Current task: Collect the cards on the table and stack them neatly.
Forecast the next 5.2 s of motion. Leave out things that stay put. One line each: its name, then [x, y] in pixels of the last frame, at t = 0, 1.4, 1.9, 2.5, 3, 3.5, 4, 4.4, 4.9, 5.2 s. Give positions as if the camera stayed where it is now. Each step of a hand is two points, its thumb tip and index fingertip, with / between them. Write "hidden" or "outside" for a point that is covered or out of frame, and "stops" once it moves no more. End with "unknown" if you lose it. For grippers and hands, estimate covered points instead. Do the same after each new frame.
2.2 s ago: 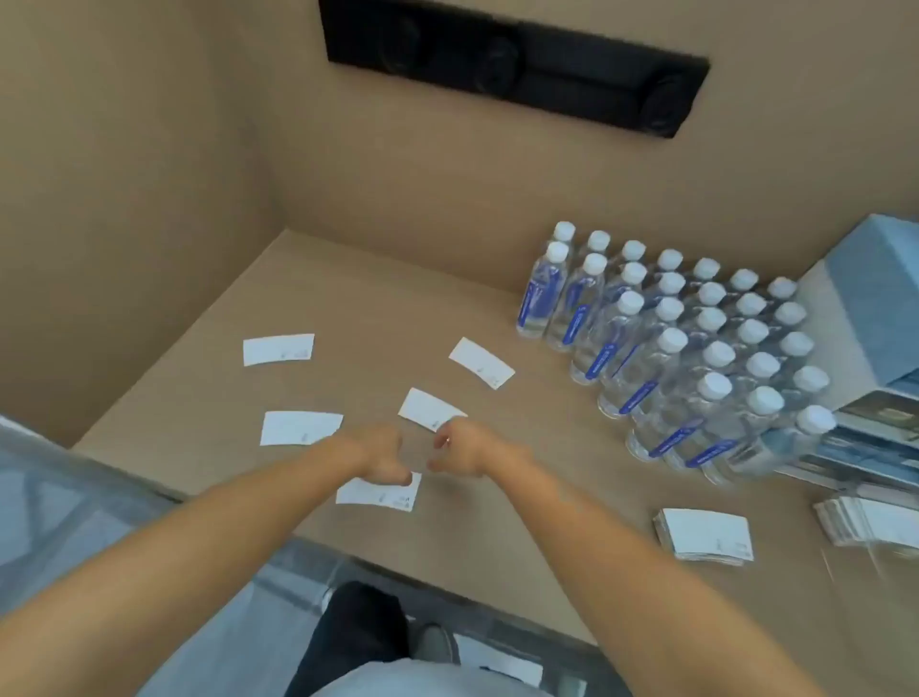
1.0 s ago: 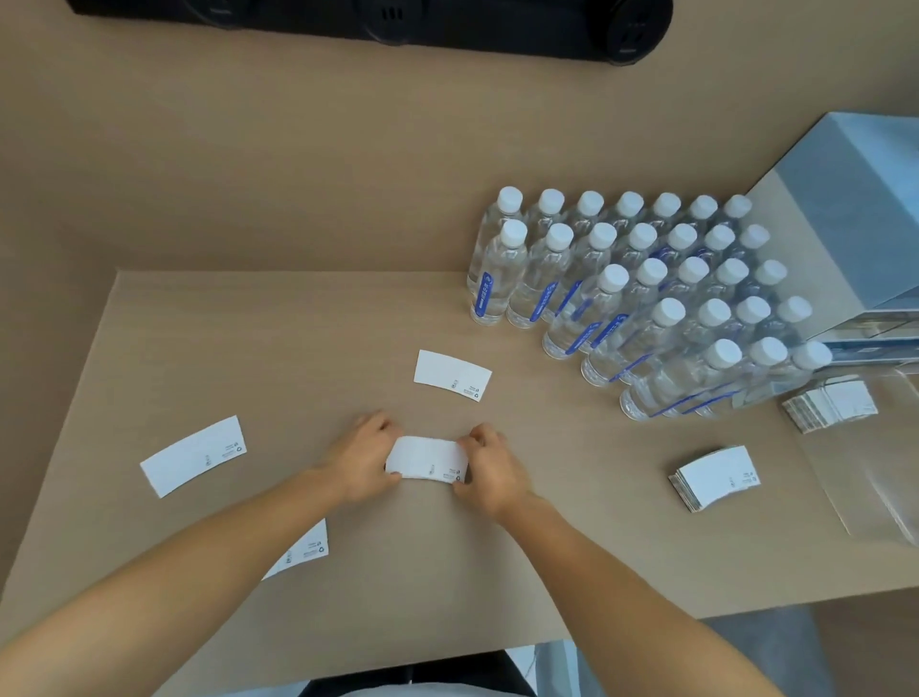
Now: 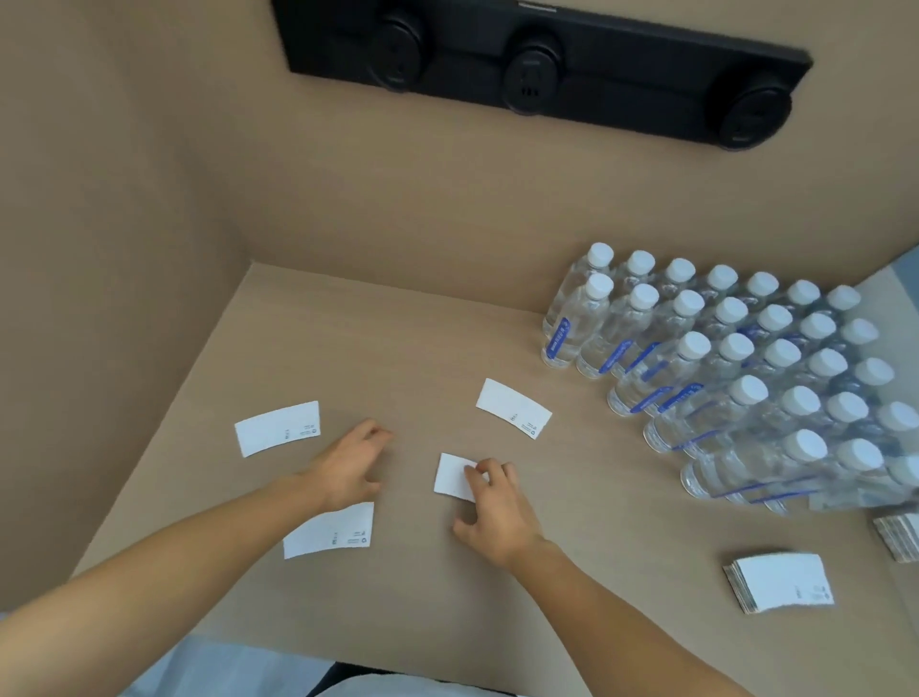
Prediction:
white paper card: [330, 529] [325, 530] [389, 493] [476, 480] [477, 478] [475, 479] stops
left hand: [382, 480]/[393, 434] [290, 545]/[295, 516] [352, 501]/[357, 472] [442, 480]/[448, 455] [442, 481]/[448, 455] [438, 482]/[447, 462] [436, 481]/[442, 467] [431, 490]/[438, 471] [433, 483]/[445, 460] [456, 450]/[455, 428]
right hand: [454, 516]/[467, 471] [368, 540]/[369, 506] [427, 517]/[432, 481] [507, 512]/[516, 479] [508, 506]/[517, 479] [510, 490]/[508, 484] [510, 494]/[505, 487] [508, 508]/[507, 486] [497, 489]/[497, 486] [523, 476]/[529, 454]

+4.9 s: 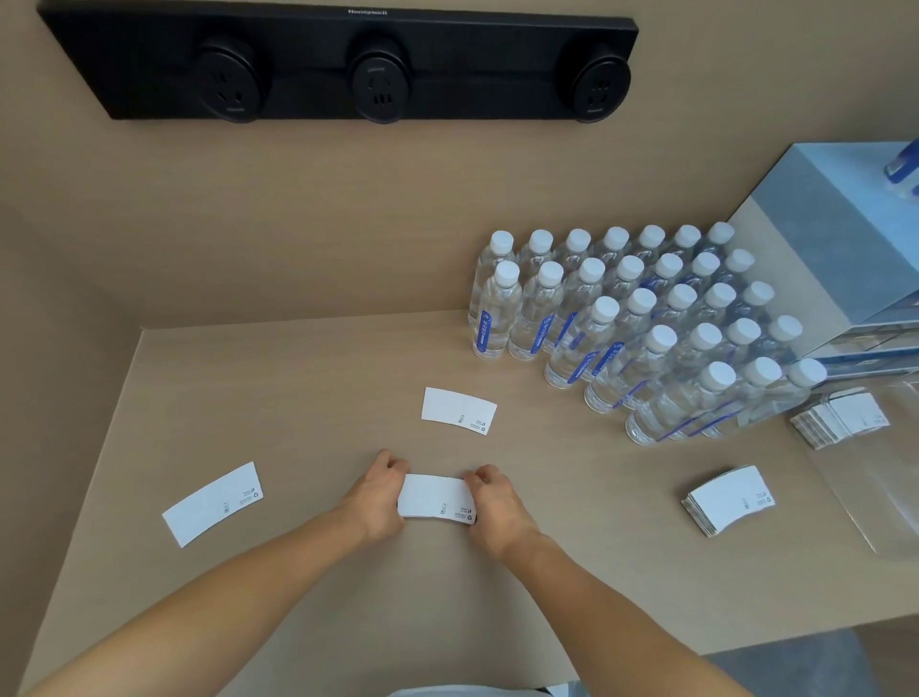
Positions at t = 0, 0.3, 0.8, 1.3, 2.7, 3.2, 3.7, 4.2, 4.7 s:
white paper card: [459, 410] [459, 410] [457, 409] [453, 423] [436, 500] [440, 499] [434, 501] stops
left hand: [396, 510]/[402, 483] [410, 471]/[404, 448] [425, 413]/[438, 386] [417, 427]/[428, 412] [412, 508]/[418, 487] [402, 472]/[391, 491] [363, 500]/[367, 502] [191, 537]/[184, 507] [172, 535]/[170, 505]
right hand: [460, 497]/[460, 493] [482, 476]/[484, 451] [481, 424]/[482, 396] [483, 434]/[479, 414] [459, 488]/[457, 489] [469, 495]/[482, 486] [472, 482]/[473, 474] [261, 506]/[260, 481] [252, 486]/[242, 468]

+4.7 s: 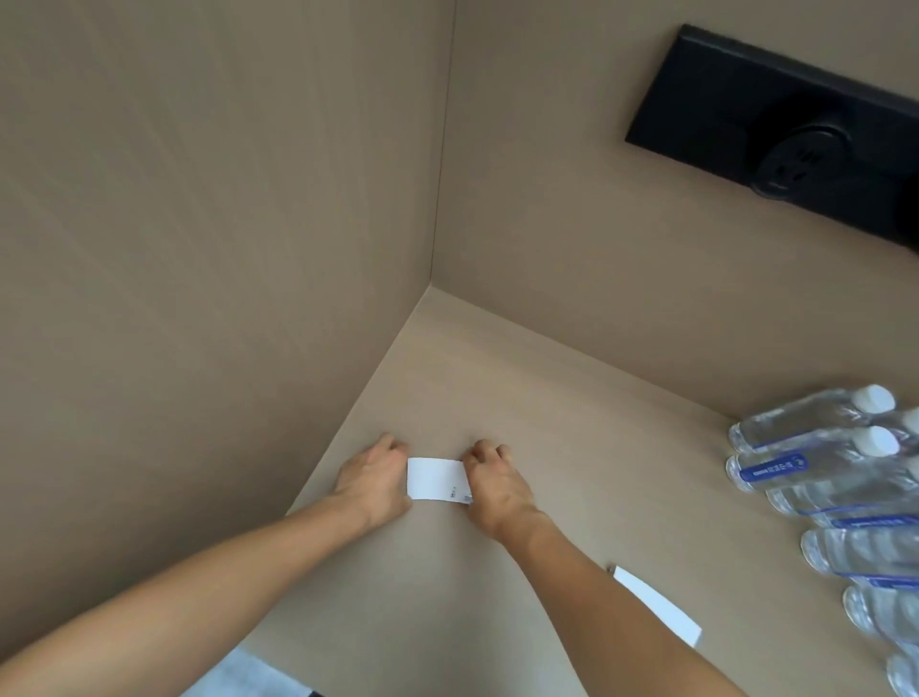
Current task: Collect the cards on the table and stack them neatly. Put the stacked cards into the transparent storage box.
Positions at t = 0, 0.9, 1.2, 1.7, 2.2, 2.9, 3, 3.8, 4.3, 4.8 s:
white paper card: [438, 480] [618, 568] [632, 580] [616, 576] [617, 580] [626, 591] [620, 587] [613, 602] outside outside
left hand: [403, 492]/[405, 460] [616, 597]/[612, 557] [630, 609]/[628, 569] [618, 601]/[619, 570] [622, 603]/[632, 572] [617, 587]/[615, 589] [616, 592]/[612, 585] [620, 636]/[627, 615] outside outside
right hand: [481, 488]/[472, 462] [686, 642]/[687, 601] [700, 660]/[706, 617] [686, 648]/[685, 609] [686, 653]/[683, 604] [710, 652]/[719, 653] [700, 654]/[696, 636] [700, 664]/[684, 622] outside outside

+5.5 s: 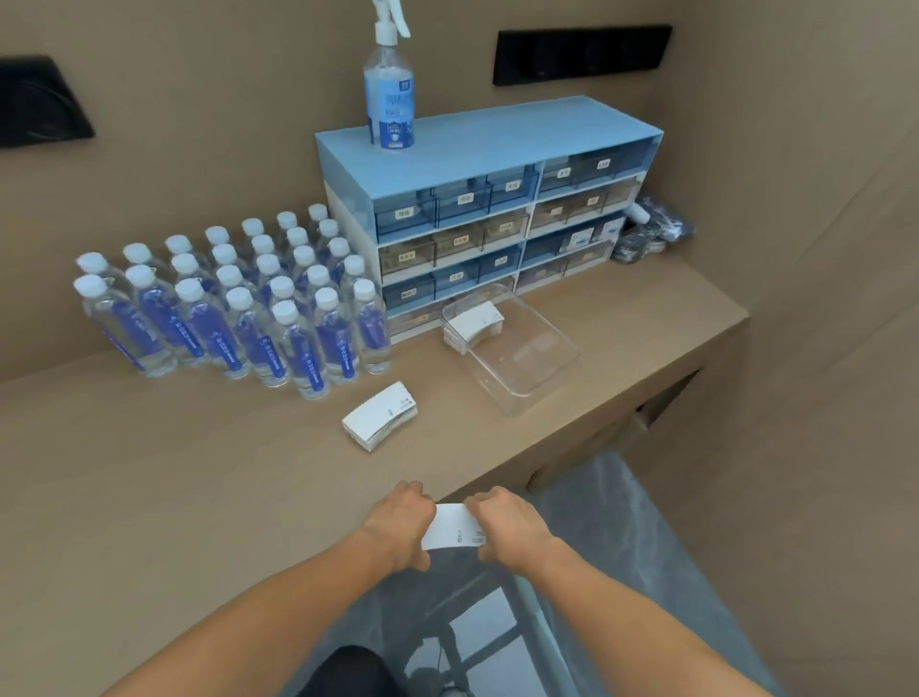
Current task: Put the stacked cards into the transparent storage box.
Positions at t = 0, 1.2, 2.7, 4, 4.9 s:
white paper card: [454, 526] [374, 400] hidden hidden hidden
thick stack of white cards: [381, 415] [381, 415] [384, 405] [387, 420] [405, 402]
left hand: [422, 556]/[422, 514] [371, 423]/[345, 409] [388, 424]/[360, 398] [378, 434]/[367, 412] [380, 415]/[383, 396]
right hand: [488, 542]/[477, 512] [404, 396]/[379, 381] [404, 410]/[377, 375] [414, 412]/[396, 398] [427, 404]/[414, 386]

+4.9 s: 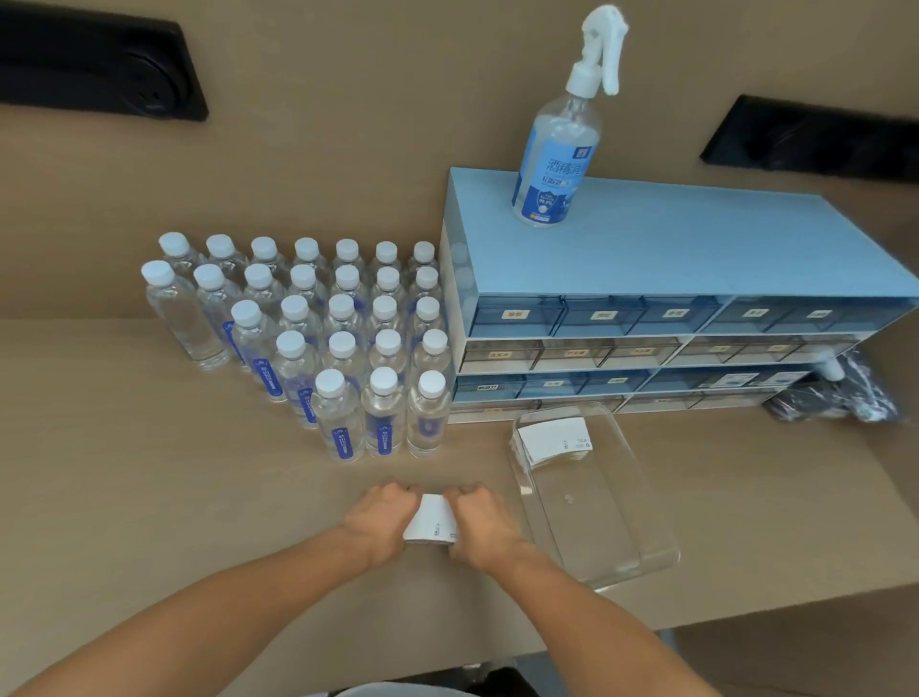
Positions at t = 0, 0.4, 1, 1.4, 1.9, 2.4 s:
thick stack of white cards: [431, 519] [495, 491] [601, 488] [582, 493] [580, 494] [596, 496]
left hand: [395, 528]/[409, 499] [465, 509]/[466, 474] [572, 509]/[569, 473] [556, 512]/[553, 479] [552, 509]/[551, 477] [567, 524]/[562, 482]
right hand: [454, 540]/[448, 504] [528, 498]/[510, 469] [633, 503]/[615, 473] [611, 496]/[589, 473] [605, 491]/[582, 472] [624, 506]/[606, 469]

